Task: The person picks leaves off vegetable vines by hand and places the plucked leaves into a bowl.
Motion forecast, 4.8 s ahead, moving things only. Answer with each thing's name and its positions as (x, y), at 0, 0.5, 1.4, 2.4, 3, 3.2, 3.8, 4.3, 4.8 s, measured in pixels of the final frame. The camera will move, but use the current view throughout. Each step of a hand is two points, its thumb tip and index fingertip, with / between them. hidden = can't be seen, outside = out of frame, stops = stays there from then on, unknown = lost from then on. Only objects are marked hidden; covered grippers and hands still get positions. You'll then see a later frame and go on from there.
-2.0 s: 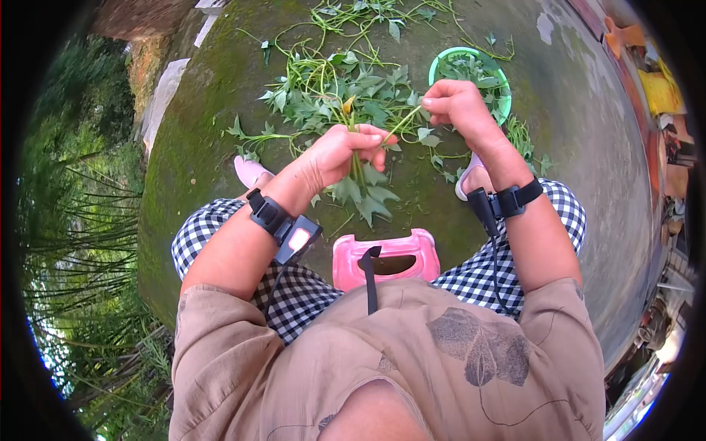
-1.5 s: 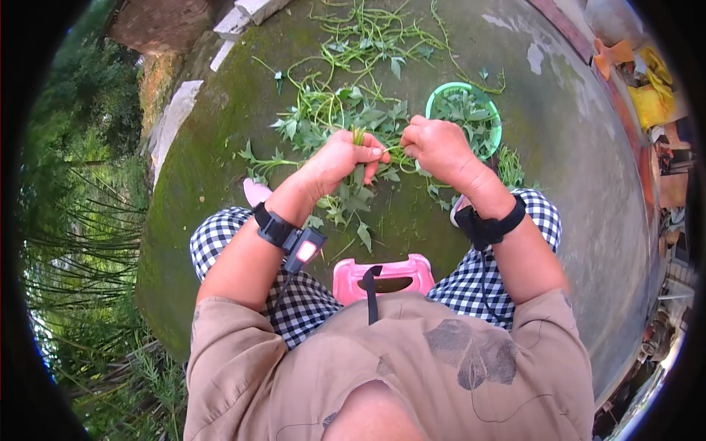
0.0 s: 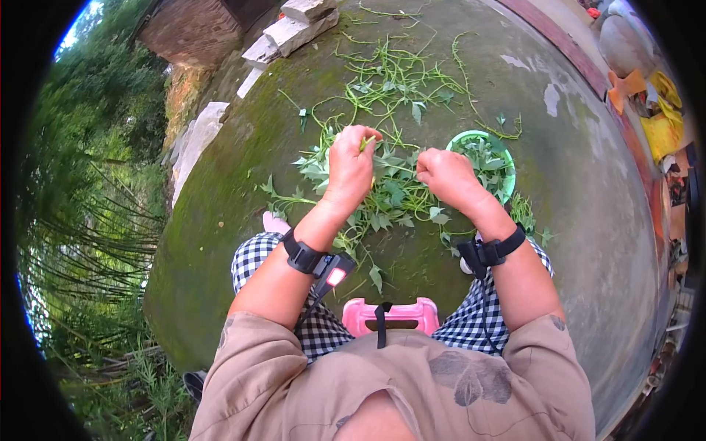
bunch of leafy vine stems: (370, 187) (366, 207) (376, 195) (383, 208) (367, 199) (357, 191) (359, 199) (376, 218) (390, 217)
single leafy stem: (394, 158) (390, 166) (418, 148) (408, 171) (378, 150) (370, 144) (372, 145) (401, 179) (475, 170)
left hand: (370, 138)/(373, 133) (388, 174)/(383, 165) (386, 169)/(381, 170) (407, 171)/(407, 171) (364, 143)/(368, 144) (340, 137)/(342, 138) (338, 141)/(342, 143) (378, 163)/(383, 167) (390, 156)/(409, 163)
right hand: (422, 173)/(424, 172) (404, 172)/(404, 167) (460, 119)/(458, 121) (414, 170)/(412, 165) (405, 178)/(408, 174) (415, 182)/(416, 180) (432, 248)/(430, 233) (413, 199)/(410, 180) (478, 168)/(489, 158)

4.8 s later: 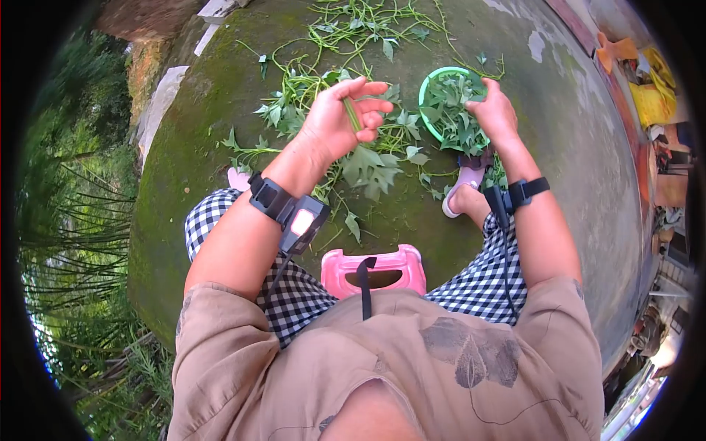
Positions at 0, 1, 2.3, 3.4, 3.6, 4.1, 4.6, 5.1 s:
bunch of leafy vine stems: (364, 152) (342, 134) (349, 148) (333, 151) (337, 152) (340, 154) (337, 162) (360, 186)
single leafy stem: hidden (373, 101) (372, 108) (373, 115) (374, 117) (372, 115) (375, 119) (470, 87)
left hand: (361, 81)/(384, 88) (312, 66)/(339, 67) (369, 107)/(365, 110) (363, 113)/(365, 109) (369, 115)/(367, 117) (367, 110)/(366, 118) (371, 118)/(366, 126) (378, 171)/(378, 174)
right hand: (465, 99)/(476, 90) (372, 94)/(368, 96) (382, 107)/(386, 106) (392, 118)/(390, 113) (387, 120)/(386, 115) (384, 115)/(383, 107) (383, 113)/(384, 112) (497, 80)/(498, 78)

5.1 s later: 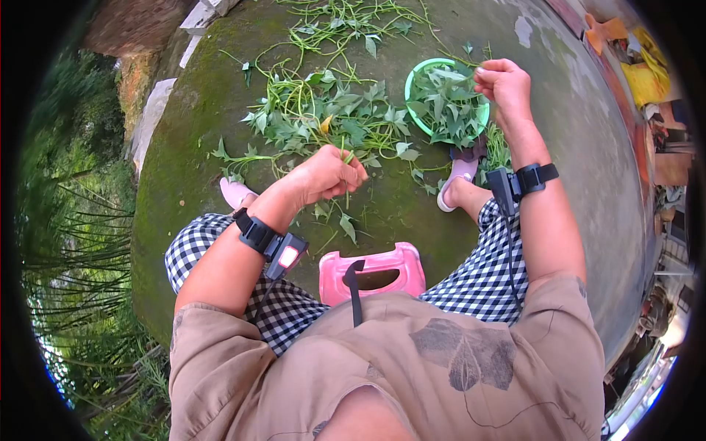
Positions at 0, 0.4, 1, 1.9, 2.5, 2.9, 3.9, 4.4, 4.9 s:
bunch of leafy vine stems: (342, 190) (335, 185) (317, 198) (316, 176) (321, 180) (327, 180) (341, 233) (339, 178) (347, 171)
single leafy stem: hidden hidden (341, 123) (359, 130) (357, 135) (360, 132) (456, 84) hidden hidden
left hand: (359, 173)/(359, 176) (339, 119)/(344, 126) (344, 137)/(348, 145) (351, 128)/(353, 129) (354, 130)/(353, 133) (357, 131)/(355, 131) (393, 209)/(395, 220) (328, 110)/(363, 121) (333, 105)/(360, 110)
right hand: (478, 67)/(480, 65) (407, 104)/(398, 92) (355, 121)/(353, 115) (370, 133)/(375, 126) (366, 138)/(369, 134) (367, 128)/(366, 129) (484, 72)/(485, 70) (354, 158)/(355, 150) (337, 141)/(344, 143)

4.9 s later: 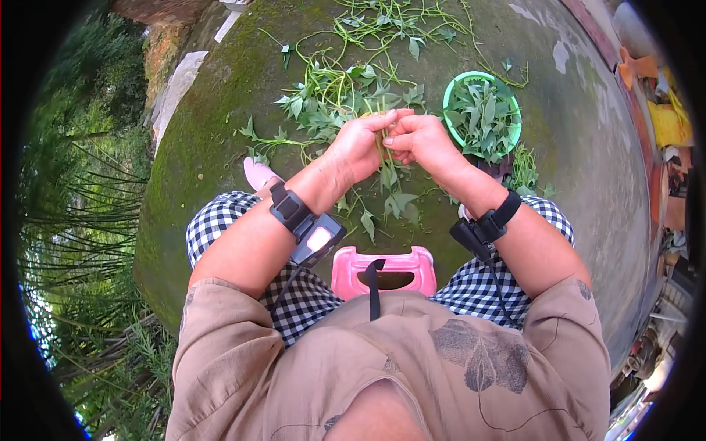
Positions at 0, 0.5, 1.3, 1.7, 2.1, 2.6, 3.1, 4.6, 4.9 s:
bunch of leafy vine stems: (389, 171) (355, 162) (374, 170) (378, 162) (360, 164) (364, 183) (368, 187) (385, 177) (373, 195)
single leafy stem: hidden (435, 103) (408, 126) (398, 126) (398, 128) (411, 156) (433, 129) (410, 146) (487, 122)
left hand: (386, 105)/(410, 114) (353, 92)/(363, 95) (409, 142)/(407, 142) (381, 100)/(385, 103) (398, 126)/(401, 128) (409, 147)/(405, 151) (400, 158)/(395, 162) (388, 126)/(394, 116) (395, 154)/(403, 154)
right hand: (385, 141)/(391, 144) (431, 98)/(432, 101) (419, 139)/(425, 136) (428, 146)/(431, 142) (435, 146)/(436, 141) (420, 151)/(420, 144) (456, 110)/(454, 110) (426, 151)/(428, 154) (495, 124)/(496, 120)

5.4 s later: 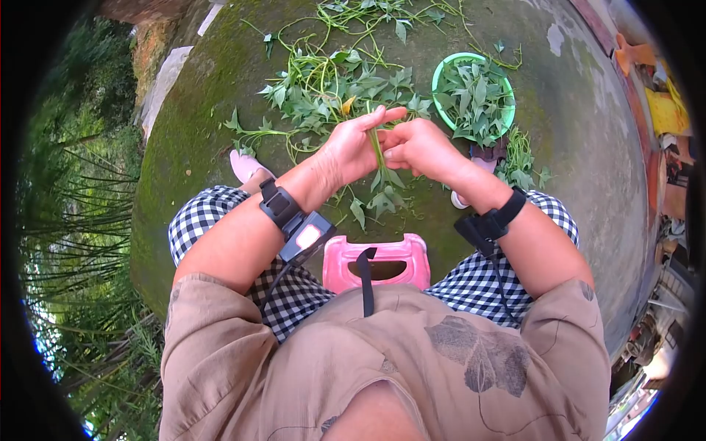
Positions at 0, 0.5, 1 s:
bunch of leafy vine stems: (382, 171) (371, 153) (323, 141)
single leafy stem: hidden (380, 121) (375, 98)
left hand: (380, 108)/(405, 115) (349, 87)/(379, 93) (350, 74)/(353, 78)
right hand: (387, 155)/(387, 153) (383, 125)/(384, 125) (397, 112)/(397, 106)

